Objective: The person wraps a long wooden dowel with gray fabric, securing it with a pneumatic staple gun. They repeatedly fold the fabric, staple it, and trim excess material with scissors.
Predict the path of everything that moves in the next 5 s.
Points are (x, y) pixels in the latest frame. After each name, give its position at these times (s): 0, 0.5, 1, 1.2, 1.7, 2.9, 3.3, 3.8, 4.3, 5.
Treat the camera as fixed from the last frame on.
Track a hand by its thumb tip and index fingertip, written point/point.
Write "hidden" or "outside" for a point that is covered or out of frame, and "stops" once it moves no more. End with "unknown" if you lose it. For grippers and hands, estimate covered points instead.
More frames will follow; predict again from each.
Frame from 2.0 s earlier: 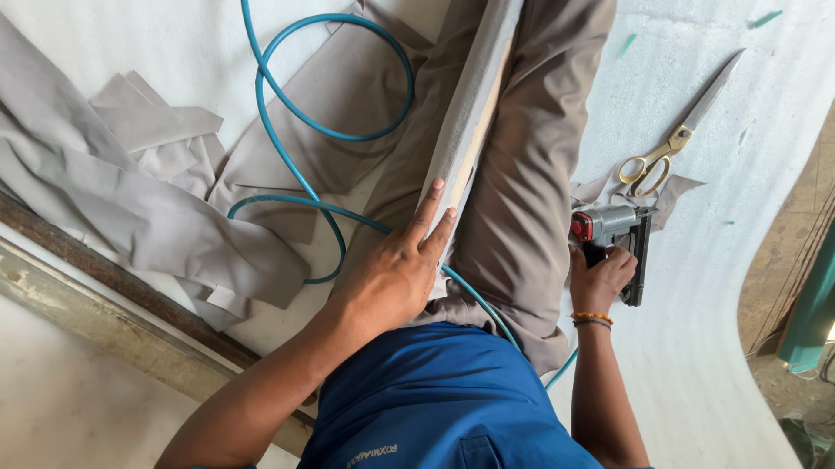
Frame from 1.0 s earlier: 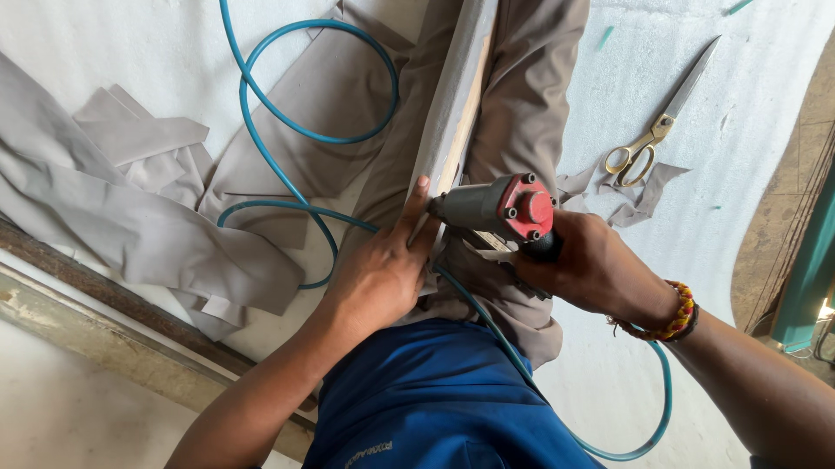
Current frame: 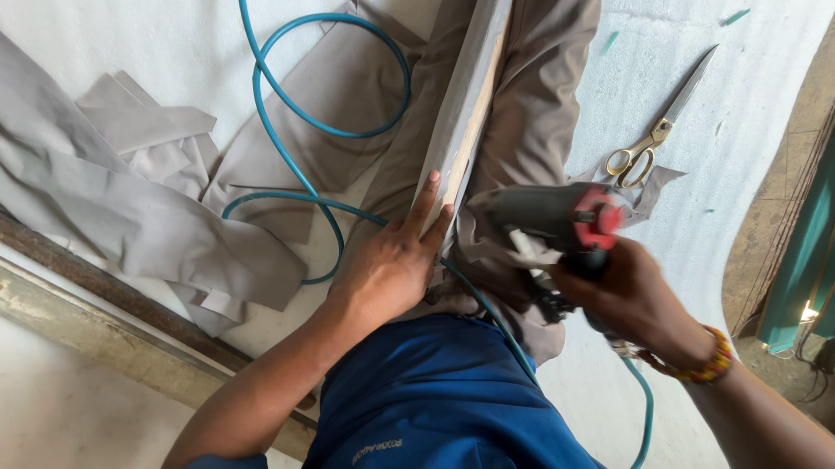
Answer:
gray fabric-wrapped wooden slat: (467, 115) (465, 112) (466, 112) (471, 121) (476, 127) (493, 105) (493, 92) (477, 97) (481, 106) (475, 96)
pneumatic staple gun: (548, 232) (493, 254) (603, 237) (692, 219) (603, 243) (507, 273) (507, 273) (507, 273) (618, 242) (518, 269)
left hand: (421, 253)/(447, 206) (436, 244)/(447, 225) (433, 253)/(459, 214) (462, 257)/(443, 185) (465, 292)/(420, 217) (459, 285)/(432, 213) (466, 257)/(435, 211) (456, 246)/(424, 214) (461, 244)/(429, 212) (457, 237)/(425, 199)
right hand: (554, 279)/(562, 275) (514, 303)/(514, 287) (595, 281)/(602, 259) (657, 253)/(705, 248) (592, 251)/(594, 241) (477, 271)/(456, 259) (474, 262)/(461, 263) (580, 253)/(572, 253) (606, 266)/(628, 249) (561, 300)/(560, 287)

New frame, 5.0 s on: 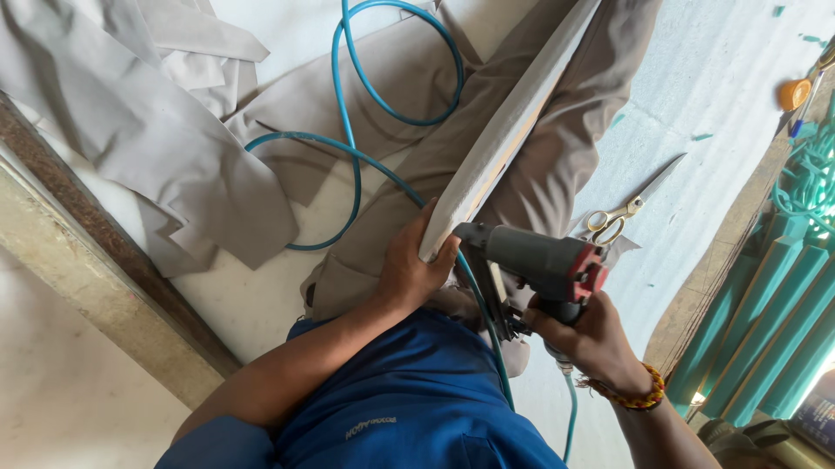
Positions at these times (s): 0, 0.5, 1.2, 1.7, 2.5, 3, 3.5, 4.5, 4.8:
gray fabric-wrapped wooden slat: (513, 120) (513, 119) (509, 121) (524, 128) (509, 142) (491, 157) (531, 163) (599, 162) (598, 159)
pneumatic staple gun: (535, 271) (521, 278) (619, 290) (553, 307) (576, 317) stops
left hand: (455, 240)/(435, 195) (452, 239)/(435, 192) (468, 253)/(437, 195) (482, 256)/(484, 213) (350, 247)/(362, 165) (321, 231)/(346, 151) (289, 137)/(328, 88) outside (597, 169)/outside
right hand: (531, 320)/(532, 309) (522, 325)/(525, 307) (590, 327)/(600, 312) (523, 315)/(545, 306) (393, 219)/(396, 170) (646, 94)/(639, 86) (755, 185)/(719, 168) (676, 256)/(722, 211) (650, 199)/(645, 197)

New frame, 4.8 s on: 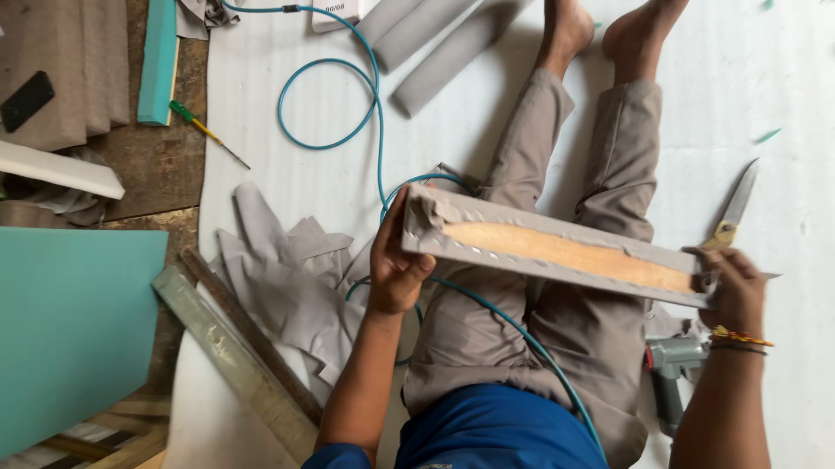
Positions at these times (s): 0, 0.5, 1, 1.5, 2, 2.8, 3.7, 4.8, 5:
gray fabric-wrapped wooden slat: (555, 249) (553, 256) (553, 231) (535, 240) (490, 297) (482, 284) (451, 261) (429, 256) (430, 257)
brass-handled scissors: (724, 231) (724, 231) (724, 231) (724, 231) (700, 299) (698, 323) (676, 404) (674, 405) (662, 390)
left hand: (435, 258)/(407, 185) (469, 264)/(427, 187) (472, 220)/(451, 186) (397, 220)/(408, 208) (379, 277)/(381, 277) (649, 293)/(645, 274) (586, 330)/(585, 325) (564, 316)/(575, 314) (566, 317)/(575, 314)
right hand: (707, 254)/(703, 255) (661, 266)/(657, 274) (672, 243)/(639, 264) (690, 252)/(670, 237) (694, 298)/(690, 296) (673, 336)/(676, 351) (682, 431)/(710, 432) (680, 434)/(710, 435) (671, 416)/(700, 413)

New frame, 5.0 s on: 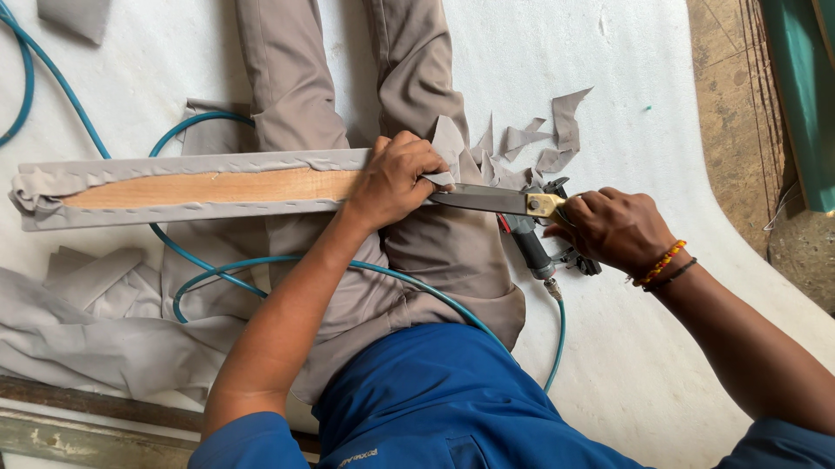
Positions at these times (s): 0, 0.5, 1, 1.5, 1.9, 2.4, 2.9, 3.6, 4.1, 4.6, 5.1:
gray fabric-wrapped wooden slat: (235, 189) (231, 194) (259, 203) (249, 179) (237, 175) (246, 179) (260, 178) (266, 188) (259, 191) (259, 191) (270, 218)
brass-handled scissors: (541, 205) (568, 240) (562, 245) (561, 235) (534, 211) (542, 224) (520, 219) (482, 242) (516, 235) (640, 226) (590, 202)
small gray fabric offcut: hidden hidden hidden hidden hidden hidden hidden (426, 263) (432, 223) (228, 123) (23, 23)
left hand: (431, 180)/(438, 173) (451, 187)/(426, 155) (419, 228)/(429, 212) (434, 226)/(420, 226) (440, 241)/(423, 230) (433, 241)/(411, 229) (426, 257)/(413, 240) (413, 288)/(414, 282) (417, 247)/(418, 247) (108, 130)/(73, 68) (235, 173)/(247, 153)
right hand: (553, 228)/(576, 212) (567, 287)/(590, 271) (557, 292)/(580, 277) (573, 253)/(601, 238) (560, 212)/(569, 201) (558, 240)/(574, 219) (544, 228)/(548, 205) (513, 257)/(508, 227) (553, 232)/(547, 217) (614, 256)/(624, 266) (570, 219)/(573, 233)

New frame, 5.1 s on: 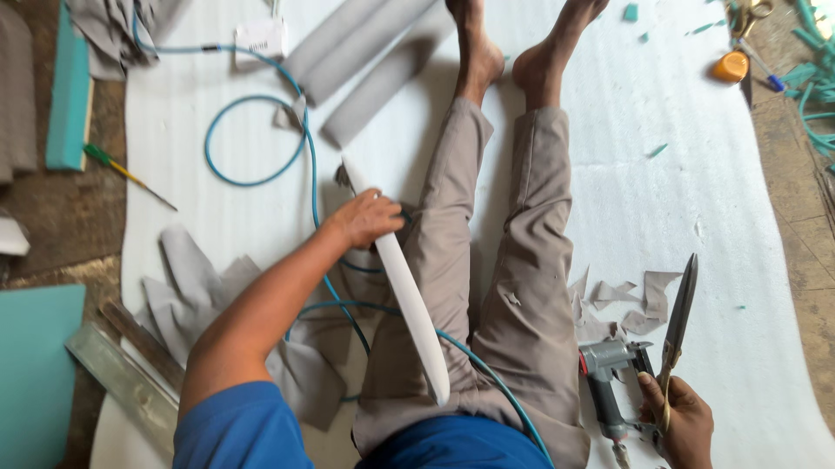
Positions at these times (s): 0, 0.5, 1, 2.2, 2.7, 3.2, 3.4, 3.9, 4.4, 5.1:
gray fabric-wrapped wooden slat: (395, 274) (441, 127) (538, 194) (573, 222) (595, 223) (593, 208) (588, 196) (511, 215) (522, 218) (532, 223)
brass-handled scissors: (667, 369) (699, 331) (649, 403) (624, 437) (641, 441) (667, 439) (661, 450) (590, 444) (571, 446) (568, 443)
left hand: (377, 239)/(393, 229) (429, 199)/(417, 166) (531, 217)/(534, 210) (591, 341)/(587, 292) (595, 332)/(597, 300) (633, 268)/(590, 254) (623, 253)/(597, 246) (493, 260)/(476, 233) (516, 276)/(507, 243) (537, 334)/(549, 322)
right hand: (643, 378)/(644, 395) (661, 349)/(654, 357) (633, 442)/(621, 449) outside outside outside outside outside outside outside

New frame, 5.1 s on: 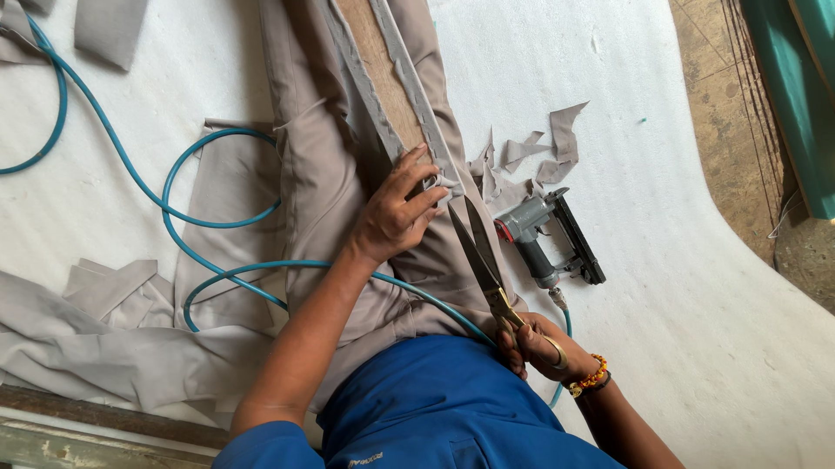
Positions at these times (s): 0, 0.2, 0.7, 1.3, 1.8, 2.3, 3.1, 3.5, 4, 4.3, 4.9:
gray fabric-wrapped wooden slat: (382, 76) (382, 74) (377, 77) (370, 81) (371, 80) (374, 75) (391, 60) (401, 56) (403, 50) (400, 49) (390, 34)
brass-handled scissors: (497, 301) (494, 297) (483, 278) (486, 291) (473, 271) (509, 284) (504, 253) (500, 244) (498, 237) (493, 230) (606, 151)
left hand: (439, 209)/(446, 193) (436, 198)/(436, 191) (424, 195)/(431, 188) (414, 187)/(411, 184) (403, 196)/(414, 188) (414, 210)/(430, 162) (469, 179)/(463, 161) (483, 174)/(473, 155) (493, 161)/(481, 142) (498, 157)/(484, 137) (454, 85)/(465, 77)
right hand: (527, 328)/(512, 347) (524, 326)/(509, 344) (513, 297)/(502, 324) (520, 320)/(504, 335) (490, 297)/(496, 319) (497, 332)/(532, 320) (481, 294)/(521, 292) (478, 280)/(520, 292) (470, 285)/(516, 284) (466, 272)/(511, 277) (573, 174)/(585, 200)

